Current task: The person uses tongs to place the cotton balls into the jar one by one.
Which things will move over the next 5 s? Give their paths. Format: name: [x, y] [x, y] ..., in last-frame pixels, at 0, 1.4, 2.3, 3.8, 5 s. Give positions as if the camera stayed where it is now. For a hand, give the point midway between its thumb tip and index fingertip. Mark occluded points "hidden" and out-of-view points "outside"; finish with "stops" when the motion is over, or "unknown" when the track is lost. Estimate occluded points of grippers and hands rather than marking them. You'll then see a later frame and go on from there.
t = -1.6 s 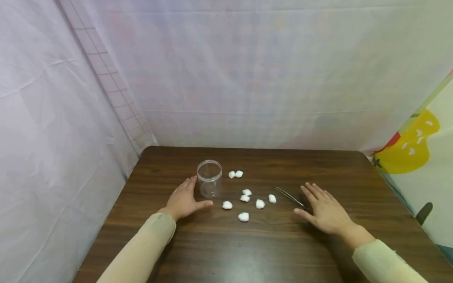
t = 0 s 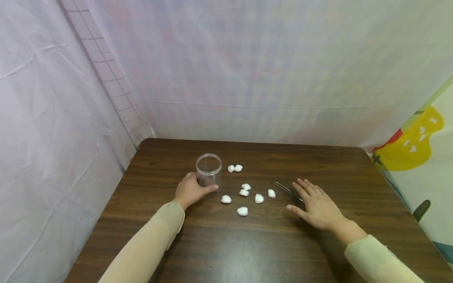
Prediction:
metal tweezers: [289, 191] [281, 187] [281, 187] [284, 190] [282, 193]

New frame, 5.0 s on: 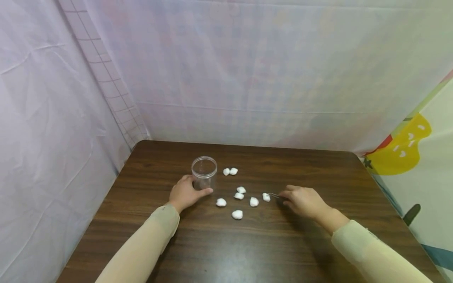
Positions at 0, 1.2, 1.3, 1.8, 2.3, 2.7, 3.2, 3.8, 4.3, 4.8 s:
metal tweezers: [277, 196] [275, 195] [274, 192] [259, 176] [232, 159] [221, 161] [219, 164] [234, 165] [263, 191] [266, 198]
white cotton ball: [266, 197] [265, 195] [264, 195] [249, 178] [221, 162] [211, 164] [209, 168] [200, 179] stops
right hand: [287, 197] [285, 195] [285, 193] [270, 176] [241, 160] [231, 161] [230, 163] [245, 166] [273, 192] [277, 199]

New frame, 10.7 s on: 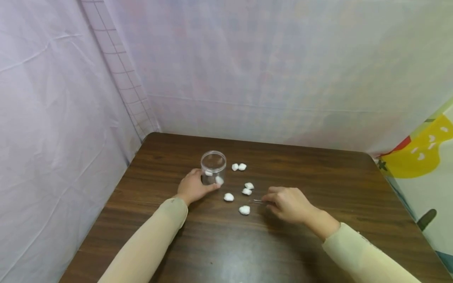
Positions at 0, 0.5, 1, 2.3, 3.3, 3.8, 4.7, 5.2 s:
metal tweezers: [260, 201] [257, 207] [257, 208] [256, 208] [263, 196] [259, 179] [233, 156] [229, 160]
white cotton ball: [244, 210] [244, 210] [244, 210] [245, 211] [252, 197] [247, 180] [221, 158] [217, 163]
right hand: [272, 202] [269, 207] [268, 208] [268, 208] [275, 196] [270, 180] [244, 158] [240, 160]

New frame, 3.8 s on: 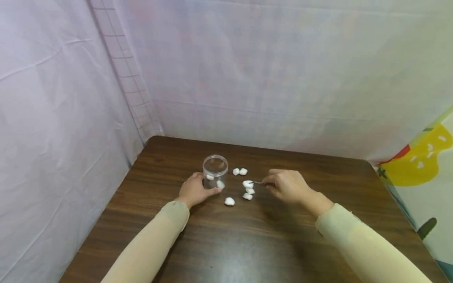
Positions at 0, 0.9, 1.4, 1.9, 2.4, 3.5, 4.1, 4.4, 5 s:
metal tweezers: [260, 183] [235, 160] [231, 164] [234, 163] [254, 179] [249, 198] [239, 199] stops
white cotton ball: [248, 184] [223, 162] [219, 166] [217, 175] stops
right hand: [270, 184] [245, 162] [242, 164] [245, 165] [262, 181] [260, 199] [251, 200] stops

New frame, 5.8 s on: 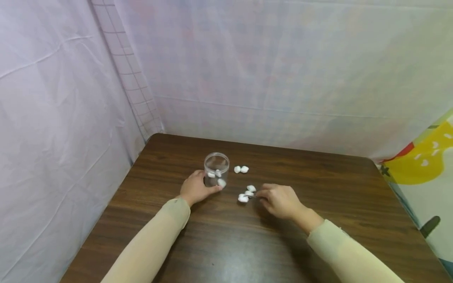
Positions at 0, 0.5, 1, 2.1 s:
metal tweezers: [253, 197] [257, 194] [257, 181] [230, 160]
white cotton ball: [243, 198] [246, 196] [246, 182] [219, 162]
right hand: [264, 197] [268, 195] [267, 183] [242, 161]

